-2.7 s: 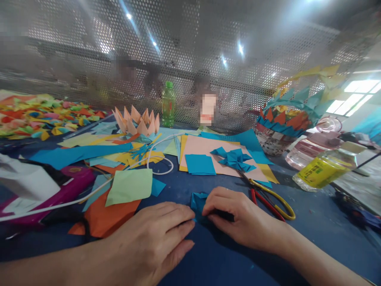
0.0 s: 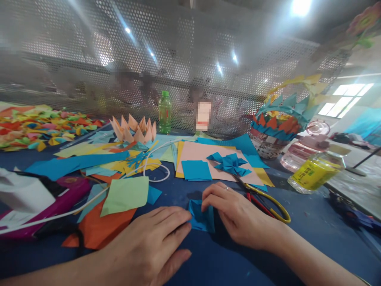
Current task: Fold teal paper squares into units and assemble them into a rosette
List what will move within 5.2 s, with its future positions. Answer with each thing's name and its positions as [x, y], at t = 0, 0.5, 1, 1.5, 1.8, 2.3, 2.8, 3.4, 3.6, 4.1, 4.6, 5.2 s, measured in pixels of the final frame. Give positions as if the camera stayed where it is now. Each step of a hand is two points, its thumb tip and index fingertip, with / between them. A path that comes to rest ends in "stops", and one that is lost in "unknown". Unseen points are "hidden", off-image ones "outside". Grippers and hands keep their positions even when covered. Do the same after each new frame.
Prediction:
folded teal paper unit: [201, 216] [195, 206] [195, 213] [195, 212] [195, 212] [194, 212] [195, 212] [195, 210] [195, 210] [195, 211] [199, 213] [201, 216]
left hand: [192, 248]/[197, 227] [188, 262]/[201, 227] [190, 256]/[197, 230] [191, 255]/[198, 233] [190, 255]/[201, 235] [193, 255]/[198, 238] [192, 255]/[198, 237] [190, 257]/[200, 233] [187, 262]/[198, 238] [191, 257]/[198, 235] [192, 256]/[199, 234] [187, 258]/[196, 236]
right hand: [222, 211]/[203, 213] [212, 219]/[207, 222] [207, 224]/[200, 228] [209, 221]/[205, 232] [209, 221]/[204, 230] [211, 223]/[200, 229] [216, 227]/[203, 234] [211, 226]/[200, 228] [210, 224]/[201, 230] [218, 226]/[204, 233] [202, 222]/[204, 211] [208, 200]/[208, 198]

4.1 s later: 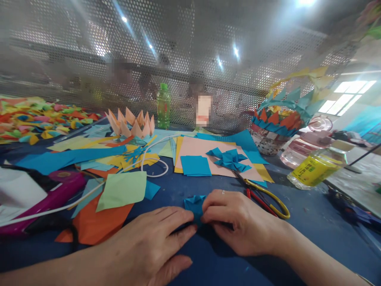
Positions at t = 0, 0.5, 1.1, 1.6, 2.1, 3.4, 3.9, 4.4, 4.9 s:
folded teal paper unit: [194, 207] [198, 209] [200, 212] [199, 214] [192, 207] [188, 205] [186, 209] [186, 211] [185, 215]
left hand: [189, 254]/[196, 231] [190, 252]/[198, 230] [185, 254]/[195, 232] [181, 228]/[196, 217] [182, 217]/[185, 203] [181, 218]/[186, 216] [183, 219]/[185, 194] [180, 217]/[184, 207] [183, 219]/[185, 203]
right hand: [217, 222]/[202, 230] [200, 218]/[203, 207] [207, 196]/[207, 193] [207, 204]/[204, 199] [202, 202]/[199, 196] [194, 216]/[204, 221] [193, 212]/[203, 224] [190, 215]/[189, 203] [190, 218]/[188, 213]

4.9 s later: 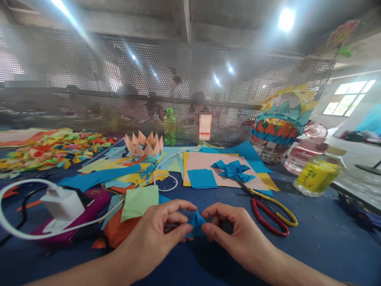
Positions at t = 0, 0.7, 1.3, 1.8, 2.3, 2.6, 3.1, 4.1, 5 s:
folded teal paper unit: [196, 222] [200, 230] [202, 224] [202, 226] [198, 227] [200, 228] [198, 220] stops
left hand: [195, 225]/[196, 212] [197, 234]/[200, 223] [196, 226]/[184, 246] [193, 228]/[177, 248] [192, 215]/[186, 224] [196, 230]/[188, 239] [195, 221]/[186, 230] [191, 225]/[190, 219] [190, 225]/[192, 219]
right hand: [201, 224]/[199, 221] [201, 222]/[208, 231] [205, 217]/[211, 226] [205, 217]/[211, 227] [205, 218]/[212, 228] [201, 229]/[204, 231] [206, 219]/[203, 216] [206, 224]/[203, 218] [207, 225]/[204, 224]

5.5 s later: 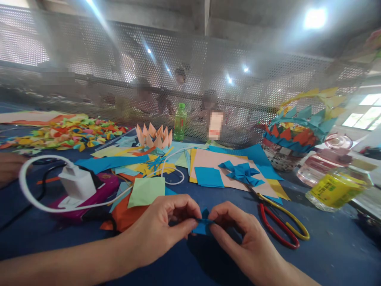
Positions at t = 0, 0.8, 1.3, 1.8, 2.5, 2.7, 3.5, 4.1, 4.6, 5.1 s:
folded teal paper unit: [203, 223] [205, 225] [205, 224] [204, 228] [202, 220] [201, 225] [202, 219] [229, 179] [243, 172] [243, 172]
left hand: [197, 224]/[199, 224] [207, 232]/[199, 224] [201, 227]/[198, 226] [202, 234]/[198, 226] [203, 221]/[198, 216] [202, 228]/[184, 234] [203, 216]/[177, 228] [199, 203]/[180, 222] [200, 205]/[187, 228] [207, 213]/[193, 235]
right hand: [212, 225]/[209, 226] [215, 231]/[208, 241] [206, 232]/[206, 220] [201, 237]/[214, 246] [205, 222]/[215, 234] [206, 227]/[213, 238] [209, 219]/[218, 231] [238, 182]/[241, 194] [272, 166]/[267, 169] [257, 172]/[251, 171]

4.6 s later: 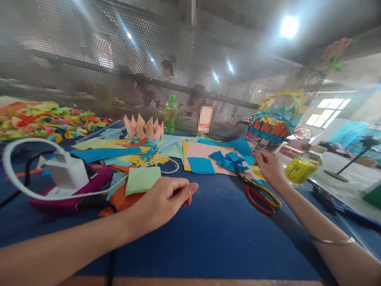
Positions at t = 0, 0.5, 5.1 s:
teal paper square: [201, 164] [201, 164] [215, 166]
left hand: [199, 185]/[187, 207] [206, 191]/[194, 212] [204, 170]/[207, 161]
right hand: [255, 153]/[250, 157] [244, 158]/[238, 159] [219, 165]/[218, 166]

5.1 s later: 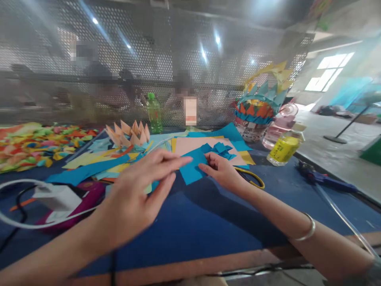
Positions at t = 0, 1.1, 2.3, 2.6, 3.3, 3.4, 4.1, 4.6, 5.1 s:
teal paper square: [194, 166] [179, 188] [183, 182] [182, 183] [183, 185] [183, 185] [184, 188] [182, 185] [174, 176]
left hand: [177, 177]/[181, 166] [182, 181]/[186, 177] [187, 186]/[187, 189] [186, 184]/[187, 187] [186, 183]/[187, 190] [186, 183]/[187, 192] [186, 195]/[182, 205] [184, 193]/[178, 204] [177, 182]/[172, 193]
right hand: [197, 165]/[199, 164] [193, 186]/[191, 166] [191, 182]/[203, 188] [190, 181]/[197, 174] [189, 185]/[197, 195] [189, 185]/[197, 196] [185, 194]/[189, 199] [187, 191]/[197, 199] [193, 178]/[198, 185]

